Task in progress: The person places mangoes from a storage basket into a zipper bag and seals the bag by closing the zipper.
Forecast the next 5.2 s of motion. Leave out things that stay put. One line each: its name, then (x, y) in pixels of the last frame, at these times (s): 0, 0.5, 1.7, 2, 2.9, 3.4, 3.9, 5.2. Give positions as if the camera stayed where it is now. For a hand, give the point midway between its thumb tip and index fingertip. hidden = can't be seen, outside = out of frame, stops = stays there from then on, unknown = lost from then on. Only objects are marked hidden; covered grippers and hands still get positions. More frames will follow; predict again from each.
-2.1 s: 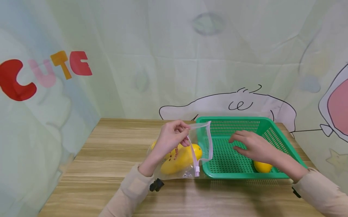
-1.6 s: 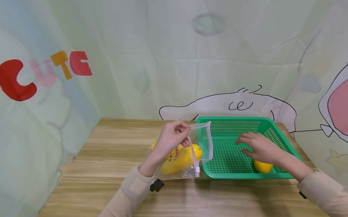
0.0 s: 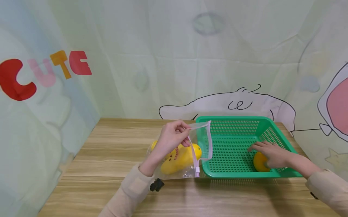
small yellow mango: (262, 163) (262, 163) (260, 163) (261, 162) (258, 160) (255, 158) (253, 156) (245, 153)
right hand: (250, 155) (254, 159) (249, 162) (249, 162) (248, 160) (245, 158) (242, 155) (235, 153)

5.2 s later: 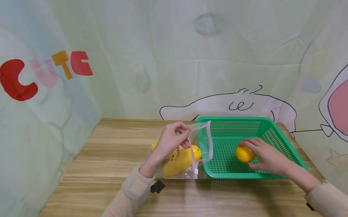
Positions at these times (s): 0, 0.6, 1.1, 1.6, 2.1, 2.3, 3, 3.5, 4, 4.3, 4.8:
small yellow mango: (246, 154) (238, 153) (233, 152) (226, 150) (220, 149) (219, 149) (211, 146) (206, 144) (208, 142) (207, 141) (207, 139)
right hand: (236, 154) (229, 153) (224, 152) (218, 150) (212, 150) (211, 150) (203, 148) (199, 145) (201, 144) (201, 142) (204, 139)

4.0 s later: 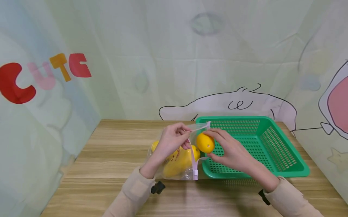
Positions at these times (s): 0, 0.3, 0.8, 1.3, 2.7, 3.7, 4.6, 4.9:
small yellow mango: (206, 142) (204, 141) (204, 139) (204, 139) (183, 140) stops
right hand: (199, 144) (199, 142) (202, 139) (203, 139) (206, 133) (197, 127) stops

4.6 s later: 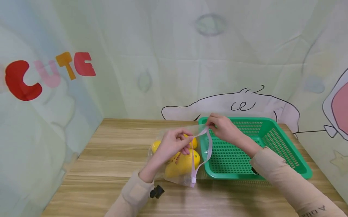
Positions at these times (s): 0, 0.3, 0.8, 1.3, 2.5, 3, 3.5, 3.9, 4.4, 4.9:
clear zipper bag with pink seal: (180, 156) (180, 157) (178, 153) (176, 152) (176, 153) (175, 153) (175, 153) (174, 151) (174, 147) (170, 143)
left hand: (187, 138) (186, 139) (184, 149) (188, 168) (183, 180) (182, 180) (176, 180) (166, 173) (151, 157) (137, 142)

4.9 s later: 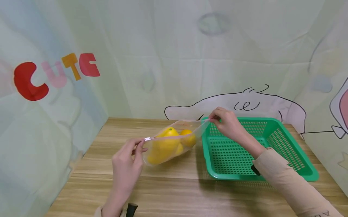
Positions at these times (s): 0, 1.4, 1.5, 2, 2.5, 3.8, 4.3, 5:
small yellow mango: (188, 138) (189, 138) (188, 138) (190, 136) (185, 155) stops
clear zipper bag with pink seal: (172, 142) (170, 139) (170, 138) (172, 136) (175, 142) (174, 148) stops
left hand: (139, 141) (125, 127) (125, 127) (133, 129) (142, 130) (144, 130) stops
right hand: (202, 120) (204, 118) (205, 118) (205, 117) (199, 119) (146, 128) stops

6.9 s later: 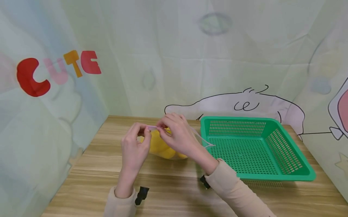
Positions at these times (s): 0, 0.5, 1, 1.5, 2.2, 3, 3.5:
right hand: (152, 128) (153, 129) (154, 130) (155, 130) (157, 131) (160, 131) (161, 131)

